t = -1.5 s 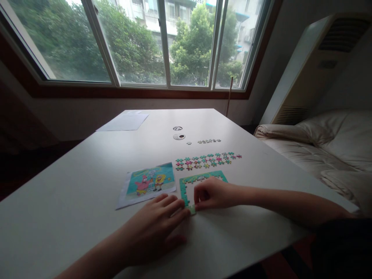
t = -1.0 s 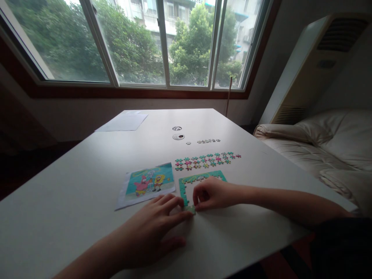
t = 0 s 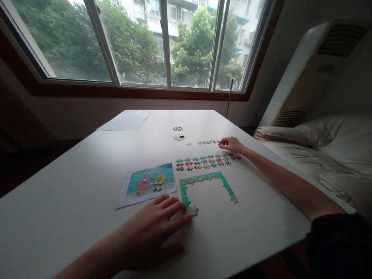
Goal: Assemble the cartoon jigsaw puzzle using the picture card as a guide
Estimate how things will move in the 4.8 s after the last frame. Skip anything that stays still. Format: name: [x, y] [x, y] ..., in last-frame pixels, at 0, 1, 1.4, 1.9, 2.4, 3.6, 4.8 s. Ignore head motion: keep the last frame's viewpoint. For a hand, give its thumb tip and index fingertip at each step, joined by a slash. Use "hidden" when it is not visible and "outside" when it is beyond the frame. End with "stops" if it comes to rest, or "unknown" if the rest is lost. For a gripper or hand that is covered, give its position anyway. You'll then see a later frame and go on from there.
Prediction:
green and yellow edge puzzle piece: [204, 143] [205, 143] [204, 151] [197, 205] stops
green and yellow edge puzzle piece: [200, 143] [200, 143] [200, 143] [200, 143] [200, 143] [200, 143] [201, 185]
left hand: [182, 246]/[194, 222] [180, 245]/[192, 222] [181, 244]/[196, 217] [183, 245]/[195, 218] [185, 245]/[194, 218] [186, 243]/[193, 220] [195, 254]/[202, 228]
right hand: [220, 146]/[219, 147] [205, 146]/[205, 142] [204, 153]/[205, 150] [199, 208]/[197, 203] [197, 211]/[196, 205] [203, 156]/[201, 157] [203, 187]/[202, 183]

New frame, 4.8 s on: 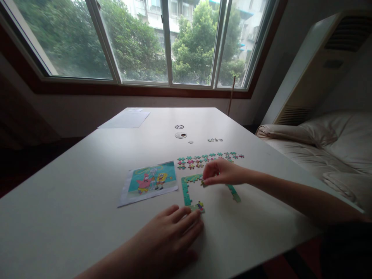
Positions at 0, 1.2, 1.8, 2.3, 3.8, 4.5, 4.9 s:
green and yellow edge puzzle piece: [203, 184] [203, 205] stops
blue-green edge puzzle piece: [213, 139] [213, 139] [213, 139] [213, 139] [213, 139] [210, 140] [211, 200]
left hand: [197, 253]/[204, 227] [193, 250]/[203, 228] [200, 240]/[206, 228] [209, 236]/[214, 223] stops
right hand: [205, 185]/[205, 182] [205, 209]/[209, 204] [224, 151]/[224, 152] [230, 183]/[221, 171] [213, 141]/[213, 140] [210, 142]/[211, 139] [213, 202]/[210, 199]

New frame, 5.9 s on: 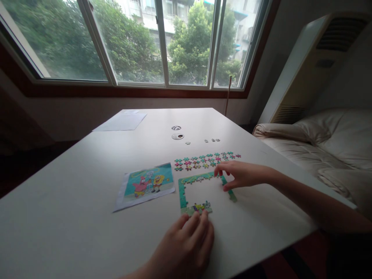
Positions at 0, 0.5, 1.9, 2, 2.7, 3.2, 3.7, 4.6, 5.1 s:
green patterned edge puzzle piece: [218, 140] [218, 140] [218, 140] [218, 140] [218, 139] [213, 205] stops
right hand: [225, 191]/[217, 178] [230, 197]/[216, 174] [223, 149]/[220, 145] [223, 144]/[219, 141] [219, 141]/[219, 140] [216, 208]/[217, 204] [214, 207]/[215, 203] [219, 145]/[218, 146] [217, 143]/[214, 142]

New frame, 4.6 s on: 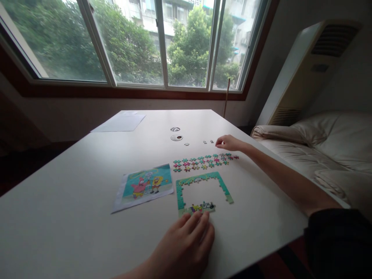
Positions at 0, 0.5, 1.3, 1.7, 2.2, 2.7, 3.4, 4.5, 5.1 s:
green and black edge puzzle piece: [212, 142] [214, 142] [215, 144] [219, 194] [215, 204] stops
green corner puzzle piece: [205, 143] [205, 143] [205, 143] [205, 143] [205, 143] [205, 143] [205, 143] [215, 162] [227, 198]
left hand: [207, 243]/[213, 229] [209, 245]/[214, 229] [209, 243]/[213, 228] [210, 240]/[213, 230] [208, 243]/[214, 231] [209, 241]/[214, 230] [219, 240]/[219, 227] [223, 243]/[222, 225] [221, 243]/[223, 225]
right hand: [218, 147]/[217, 148] [216, 145]/[212, 143] [214, 145]/[216, 143] [220, 192]/[220, 190] [214, 203]/[215, 201] [214, 202]/[217, 199] [213, 146]/[208, 143] [216, 164]/[216, 163] [227, 199]/[226, 196]

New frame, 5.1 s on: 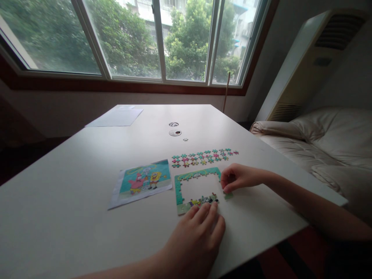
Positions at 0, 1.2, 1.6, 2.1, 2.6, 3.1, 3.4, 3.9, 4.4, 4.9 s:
light green edge puzzle piece: [185, 139] [185, 139] [185, 139] [185, 139] [185, 139] [185, 139] [186, 140] [196, 148] [222, 192] [220, 195]
left hand: [219, 236]/[221, 219] [227, 239]/[228, 222] [232, 230]/[233, 215] [233, 233]/[234, 215] [221, 241]/[221, 220] [218, 243]/[221, 224] [217, 243]/[220, 224] [218, 243]/[221, 224] [219, 243]/[222, 225] [220, 245]/[223, 225]
right hand: [226, 195]/[224, 191] [231, 197]/[228, 193] [230, 196]/[227, 192] [229, 195]/[226, 192] [223, 183]/[223, 182] [193, 146]/[189, 140] [185, 142]/[185, 141] [196, 150]/[196, 147] [225, 195]/[222, 194] [221, 196]/[219, 194]

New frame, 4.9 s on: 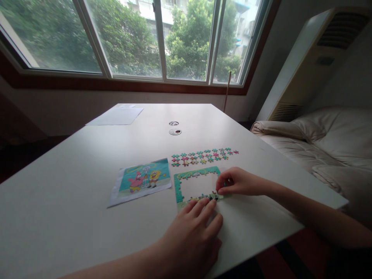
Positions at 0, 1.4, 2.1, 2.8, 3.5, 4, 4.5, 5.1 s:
left hand: [219, 244]/[222, 224] [228, 240]/[226, 218] [228, 240]/[226, 217] [216, 235]/[220, 209] [155, 211]/[158, 190] [156, 206]/[159, 189] [159, 207]/[163, 190] [170, 215]/[177, 193]
right hand: [220, 195]/[218, 193] [224, 194]/[224, 193] [226, 193]/[224, 191] [229, 184]/[222, 172] [229, 194]/[215, 168] stops

